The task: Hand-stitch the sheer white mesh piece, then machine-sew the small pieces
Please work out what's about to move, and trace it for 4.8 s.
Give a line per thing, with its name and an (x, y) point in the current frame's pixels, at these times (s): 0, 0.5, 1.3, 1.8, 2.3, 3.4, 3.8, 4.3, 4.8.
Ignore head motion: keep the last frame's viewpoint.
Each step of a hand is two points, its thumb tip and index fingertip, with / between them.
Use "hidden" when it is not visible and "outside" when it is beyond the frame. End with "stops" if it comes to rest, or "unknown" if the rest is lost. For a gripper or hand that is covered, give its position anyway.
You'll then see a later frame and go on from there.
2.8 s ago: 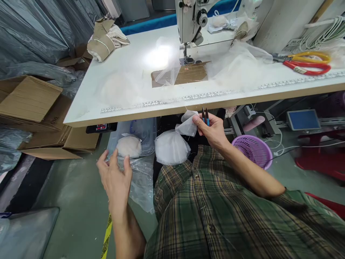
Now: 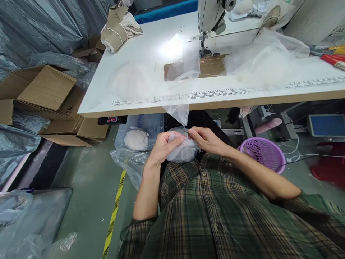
blue thread snips: (187, 132) (205, 158) (203, 150) (198, 120) (209, 138) (192, 132) (191, 134) (210, 160) (199, 138)
sheer white mesh piece: (181, 142) (184, 168) (166, 141) hidden hidden hidden hidden hidden hidden
sheer white mesh piece: (178, 112) (178, 112) (178, 112) (178, 111) (187, 139) (185, 143) (185, 144) (189, 173) (179, 143)
left hand: (186, 137)/(184, 141) (180, 161)/(180, 158) (148, 114)/(149, 114) (136, 59)/(122, 45) (183, 122)/(185, 119) (192, 137)/(191, 137) (193, 140)/(192, 141) (185, 180)/(187, 163) (171, 142)/(169, 129)
right hand: (188, 132)/(190, 142) (196, 172)/(201, 170) (190, 153)/(190, 155) (185, 119)/(183, 123) (198, 146)/(201, 148) (193, 129)/(193, 138) (192, 136)/(197, 142) (199, 169)/(202, 171) (189, 139)/(192, 143)

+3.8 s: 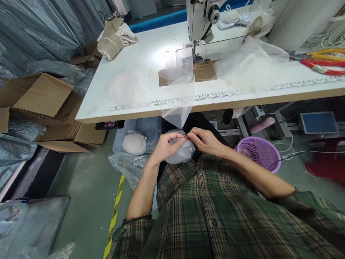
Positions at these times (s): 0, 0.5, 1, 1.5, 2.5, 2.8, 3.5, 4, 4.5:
blue thread snips: (186, 136) (205, 160) (195, 139) (202, 148) (198, 136) (198, 126) (197, 140) (206, 134) (291, 26)
stack of white mesh pieces: (179, 155) (179, 155) (179, 155) (179, 155) (179, 155) (179, 155) (176, 148) (180, 146) (181, 143)
sheer white mesh piece: (181, 146) (185, 173) (176, 145) (177, 153) (178, 141) (177, 136) (176, 144) hidden hidden
left hand: (188, 141)/(187, 143) (182, 181)/(184, 164) (168, 144)/(166, 132) (164, 157)/(163, 141) (169, 139)/(162, 129) (168, 131)/(160, 121) (170, 144)/(157, 135) (183, 145)/(180, 134) (183, 144)/(183, 134)
right hand: (187, 138)/(193, 144) (194, 169)/(198, 171) (186, 141)/(189, 145) (193, 158)/(197, 157) (189, 139)/(188, 140) (189, 128)/(189, 129) (187, 142)/(190, 145) (198, 132)/(198, 131) (263, 39)/(267, 48)

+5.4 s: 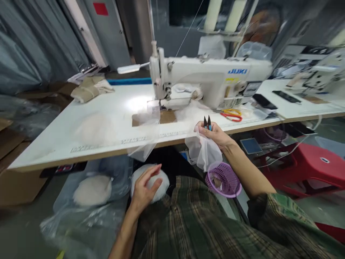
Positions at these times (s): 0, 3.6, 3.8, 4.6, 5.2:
blue thread snips: (208, 125) hidden hidden (169, 151) (172, 165)
sheer white mesh piece: (141, 150) (141, 150) (141, 150) (152, 159) (161, 174)
right hand: (198, 129)/(197, 133) (166, 165)/(171, 170) (164, 159)/(167, 167) (163, 151)/(157, 159) (161, 170)/(161, 174)

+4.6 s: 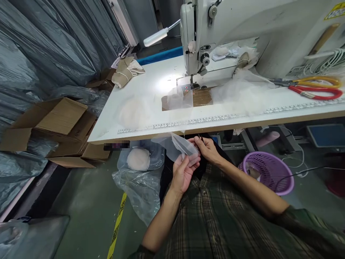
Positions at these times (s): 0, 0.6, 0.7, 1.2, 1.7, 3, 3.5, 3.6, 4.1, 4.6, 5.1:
blue thread snips: (200, 140) (204, 155) (205, 157) (188, 150) (183, 153) hidden hidden hidden (193, 147) (195, 150) (183, 147)
sheer white mesh piece: (182, 147) (192, 164) (192, 167) (181, 164) (178, 165) (176, 156) (176, 156) (176, 156) hidden hidden hidden
sheer white mesh piece: hidden (180, 133) (180, 133) (180, 133) (180, 133) (180, 131) (169, 140) (165, 143) (170, 148) (180, 158) (177, 158)
left hand: (190, 156)/(191, 155) (186, 154)/(186, 147) (192, 155)/(190, 154) (184, 156)/(184, 156) (182, 157)/(181, 158) (173, 134)/(170, 140) (176, 148)/(177, 151) (172, 148)/(173, 150) (176, 150)/(178, 151) (170, 152)/(166, 147) (179, 153)/(179, 153)
right hand: (194, 139)/(187, 146) (192, 159)/(191, 163) (193, 160)/(192, 164) (189, 149)/(190, 157) (185, 152)/(187, 159) (212, 161)/(204, 164) unknown

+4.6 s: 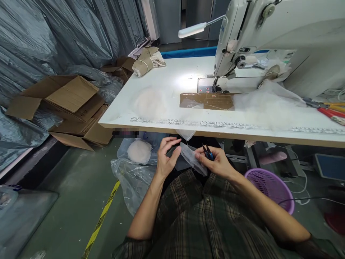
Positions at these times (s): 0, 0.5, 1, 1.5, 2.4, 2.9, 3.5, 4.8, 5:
blue thread snips: (209, 153) (196, 148) (189, 147) (194, 147) (201, 146) (207, 159) (205, 153) (214, 146) (214, 144)
sheer white mesh piece: hidden hidden hidden hidden (188, 159) (203, 182) stops
sheer white mesh piece: (192, 158) (188, 157) (184, 157) (186, 160) (185, 155) (191, 167) (170, 156) hidden hidden
sheer white mesh piece: (187, 129) (187, 129) (187, 129) (187, 129) (187, 129) (187, 129) (187, 129) (187, 129) (192, 134)
left hand: (181, 150)/(179, 144) (191, 153)/(189, 153) (189, 153)/(188, 155) (192, 158)/(190, 161) (179, 148)/(175, 147) (180, 151)/(175, 151) (171, 152)/(168, 148) (183, 126)/(182, 120) (187, 137)/(188, 134)
right hand: (194, 156)/(193, 157) (201, 148)/(195, 156) (191, 145)/(192, 157) (194, 155)/(197, 165) (192, 147)/(194, 151) (200, 164)/(198, 165) (198, 154)/(196, 157) (205, 143)/(199, 148) (205, 141)/(196, 142)

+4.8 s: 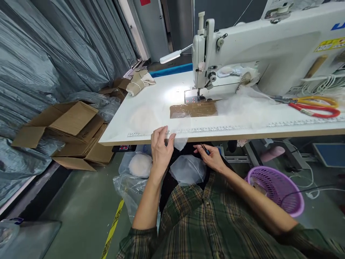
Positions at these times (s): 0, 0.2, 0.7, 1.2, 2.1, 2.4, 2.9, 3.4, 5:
blue thread snips: (206, 150) (205, 148) (200, 148) (202, 153) (204, 171) (205, 159) (201, 160) (198, 164) (205, 161)
sheer white mesh piece: (180, 141) (184, 141) (182, 148) (189, 159) (189, 168) (186, 170) (186, 169) (187, 169) (189, 168)
left hand: (173, 136)/(173, 130) (179, 144)/(179, 142) (179, 150)/(172, 152) (185, 167)/(180, 159) (195, 172)/(188, 172) (195, 171)/(192, 169) (195, 172)/(193, 175) (192, 169)/(192, 173) (181, 152)/(175, 147)
right hand: (197, 148)/(193, 153) (196, 146)/(189, 148) (190, 148)/(192, 150) (191, 154)/(190, 156) (194, 175)/(196, 178) (196, 163)/(194, 166) (191, 169)/(192, 169) (200, 160)/(199, 177) (195, 164)/(198, 167)

